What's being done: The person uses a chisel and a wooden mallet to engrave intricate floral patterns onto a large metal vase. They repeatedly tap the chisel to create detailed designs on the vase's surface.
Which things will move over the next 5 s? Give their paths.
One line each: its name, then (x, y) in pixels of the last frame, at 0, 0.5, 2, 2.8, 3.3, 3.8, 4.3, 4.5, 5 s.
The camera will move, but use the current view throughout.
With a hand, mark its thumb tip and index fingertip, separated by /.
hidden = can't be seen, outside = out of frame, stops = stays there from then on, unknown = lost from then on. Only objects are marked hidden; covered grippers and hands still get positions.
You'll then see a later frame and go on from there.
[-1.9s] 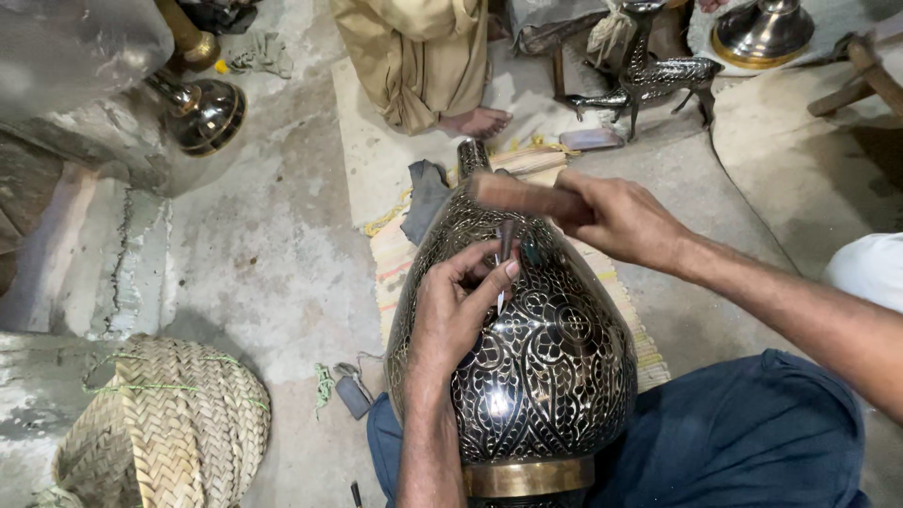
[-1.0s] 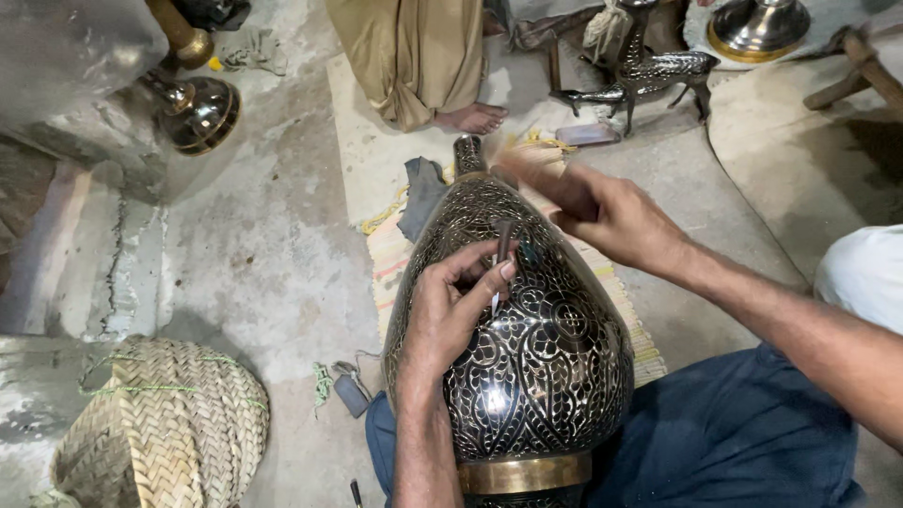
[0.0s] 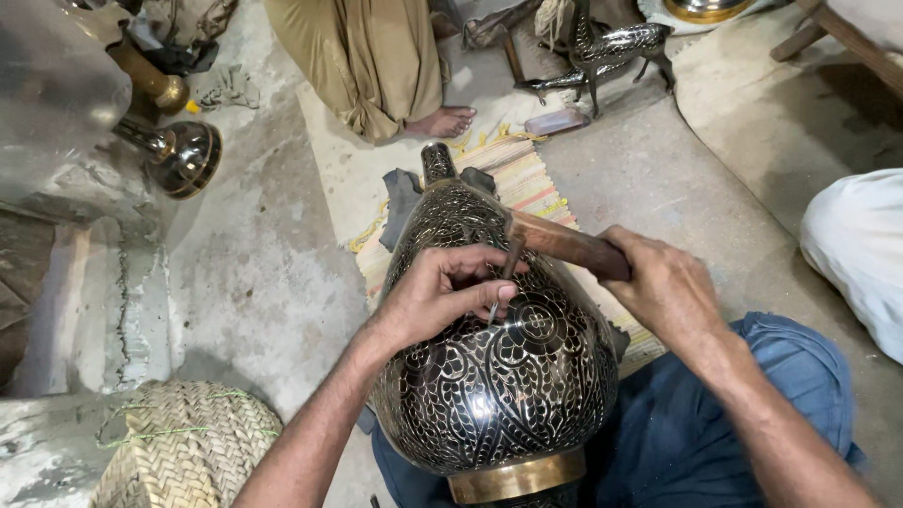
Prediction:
wooden mallet stick: (576, 248) (613, 221) (597, 253) (639, 233) (645, 232) (598, 264) (607, 263) (602, 267) (609, 258)
right hand: (603, 276)/(604, 249) (593, 247)/(612, 241) (601, 287)/(613, 264) (603, 269)/(618, 265) (604, 274)/(615, 270) (609, 298)/(618, 264) (616, 287)/(627, 268) (614, 290)/(623, 268) (617, 282)/(633, 257)

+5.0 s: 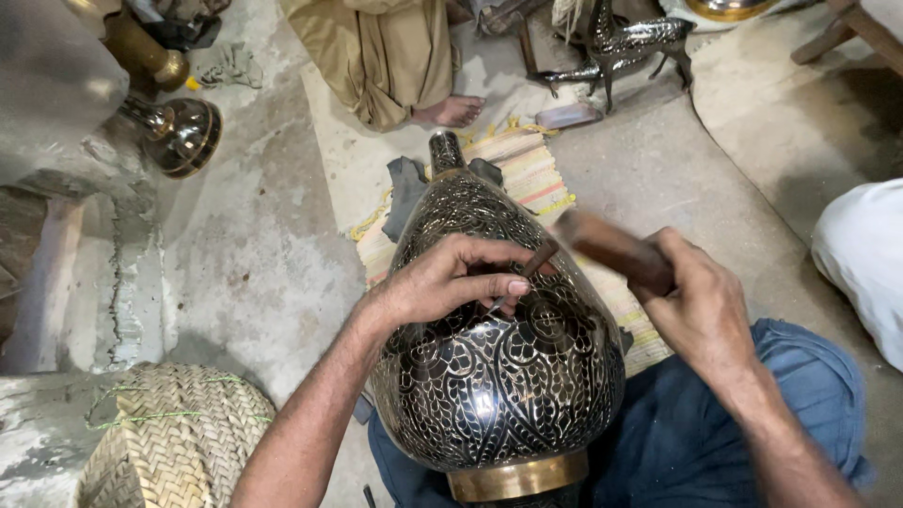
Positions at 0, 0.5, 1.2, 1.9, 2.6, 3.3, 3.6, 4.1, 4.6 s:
wooden mallet stick: (624, 254) (652, 250) (650, 247) (616, 270) (639, 271) (691, 261) (637, 275) (634, 284) (671, 275)
right hand: (631, 279)/(648, 253) (626, 272)/(645, 253) (612, 290)/(624, 276) (626, 294)/(640, 276) (633, 290)/(655, 271) (633, 281)/(647, 276) (616, 295)/(637, 281) (635, 303)/(654, 269) (630, 291)/(655, 268)

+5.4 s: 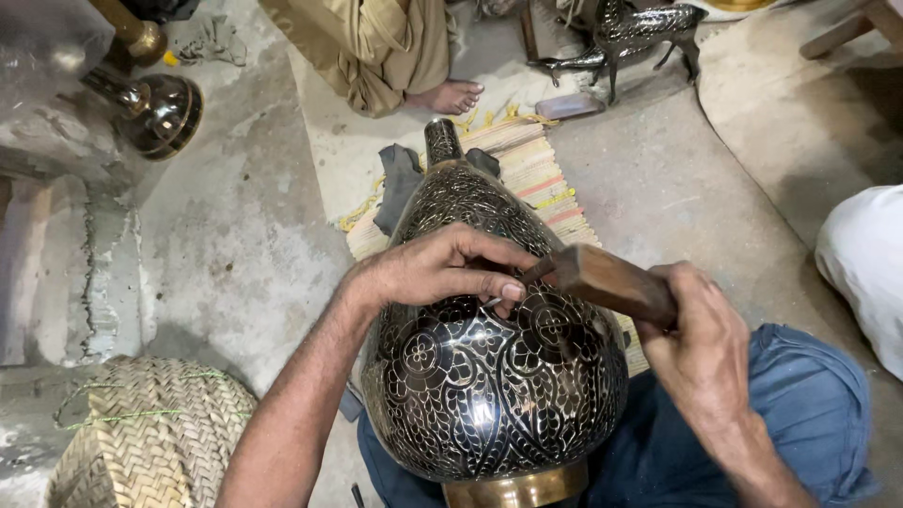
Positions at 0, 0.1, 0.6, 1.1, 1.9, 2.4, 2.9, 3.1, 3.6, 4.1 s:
wooden mallet stick: (624, 286) (702, 267) (616, 283) (609, 242) (600, 237) (672, 176) (651, 183) (630, 200) (644, 182) (655, 191)
small metal chisel: (526, 278) (530, 278) (527, 276) (497, 222) (523, 260) (529, 263) (526, 267) (530, 266) stops
left hand: (520, 292)/(550, 272) (517, 295)/(551, 276) (515, 291)/(543, 271) (516, 252)/(515, 204) (539, 278)/(531, 251) (538, 284)/(534, 255) (536, 287)/(527, 254) (540, 285)/(533, 255) (549, 282)/(543, 251) (544, 284)/(539, 250)
right hand: (639, 309)/(650, 284) (640, 300)/(649, 294) (631, 318)/(641, 281) (622, 285)/(639, 246) (632, 267)/(626, 224) (625, 223)/(641, 216) (620, 236)/(628, 216) (622, 239)/(639, 225) (617, 242)/(623, 218) (619, 241)/(623, 228)

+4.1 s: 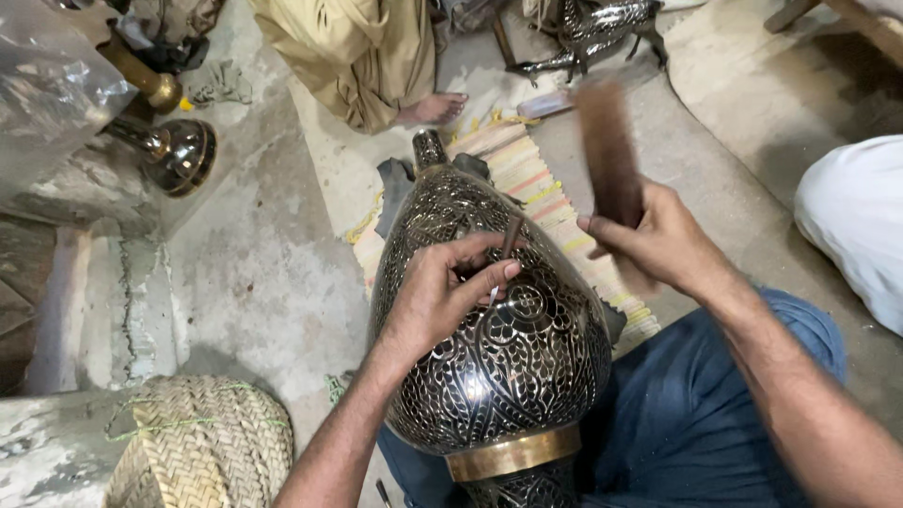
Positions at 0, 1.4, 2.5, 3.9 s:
wooden mallet stick: (614, 181) (579, 235) (570, 253) (585, 227)
small metal chisel: (506, 254) (506, 259) (487, 250) (445, 268)
left hand: (514, 270)/(511, 242) (515, 276)/(524, 247) (494, 272)/(487, 241) (446, 273)/(452, 243)
right hand: (585, 229)/(590, 217) (612, 265)/(609, 225) (600, 278)/(601, 249) (594, 255)/(604, 224)

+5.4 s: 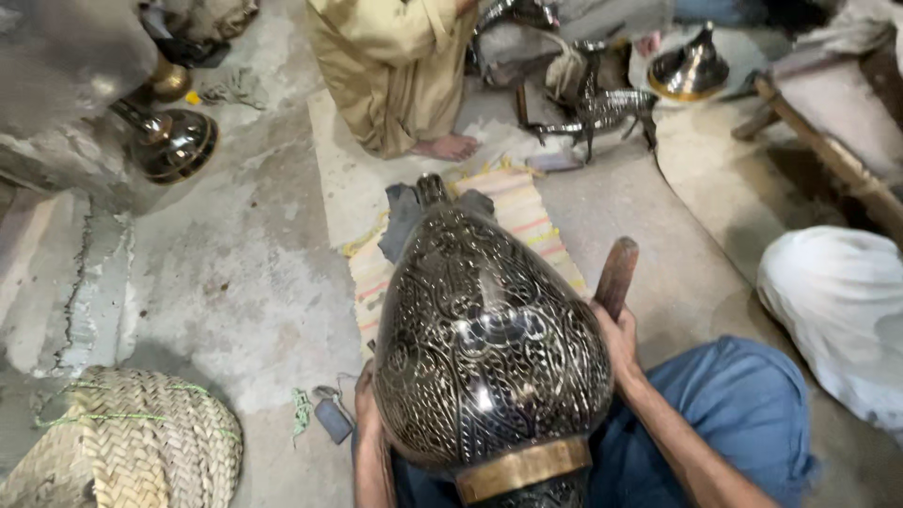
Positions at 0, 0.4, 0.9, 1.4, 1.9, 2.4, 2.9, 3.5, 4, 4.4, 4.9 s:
wooden mallet stick: (612, 282) (614, 282) (624, 330) (612, 333) (586, 331) (580, 343) (599, 318) (579, 360) (611, 340) (615, 332) (617, 343)
small metal chisel: (372, 347) (370, 346) (438, 396) (483, 379) (455, 417) hidden hidden hidden hidden hidden hidden
left hand: (382, 356)/(390, 345) (378, 357)/(382, 351) (455, 403)/(448, 392) (505, 397)/(488, 372) (484, 415)/(461, 405) (496, 416)/(483, 408) (488, 413)/(469, 402) (490, 415)/(473, 404) (492, 413)/(475, 407) (491, 415)/(476, 406) (493, 415)/(483, 408)
right hand: (592, 297)/(586, 297) (592, 300)/(583, 306) (605, 341)/(627, 317) (624, 351)/(608, 302) (609, 344)/(569, 303) (556, 347)/(538, 327) (563, 328)/(567, 314) (576, 348)/(562, 322) (578, 339)/(583, 324) (589, 326)/(598, 320) (578, 352)/(574, 325)

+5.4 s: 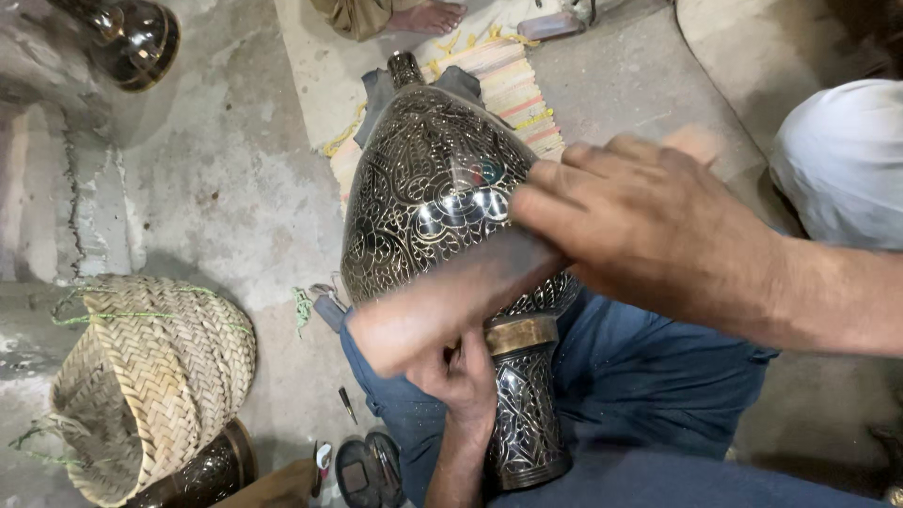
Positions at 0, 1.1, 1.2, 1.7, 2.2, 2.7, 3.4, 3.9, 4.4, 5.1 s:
wooden mallet stick: (529, 257) (527, 280) (584, 236) (581, 251) (538, 299) (585, 237) (603, 214) (537, 216) (547, 203) (464, 239)
small metal chisel: hidden hidden hidden hidden hidden (449, 296) (481, 261) hidden hidden (447, 318)
left hand: (467, 313)/(462, 309) (473, 320)/(456, 312) (474, 319)/(458, 309) (474, 326)/(467, 316) (481, 321)/(472, 310) (454, 307)/(422, 292) (496, 281)/(490, 257) (464, 310)/(455, 302) (463, 315)/(450, 303) (464, 304)/(450, 295)
right hand: (546, 226)/(533, 212) (566, 266)/(542, 226) (559, 229)/(563, 219) (560, 250)/(553, 221) (577, 286)/(549, 244) (603, 266)/(602, 212) (624, 227)/(612, 183) (525, 222)/(503, 191) (516, 213)/(507, 183) (488, 233)/(474, 175)

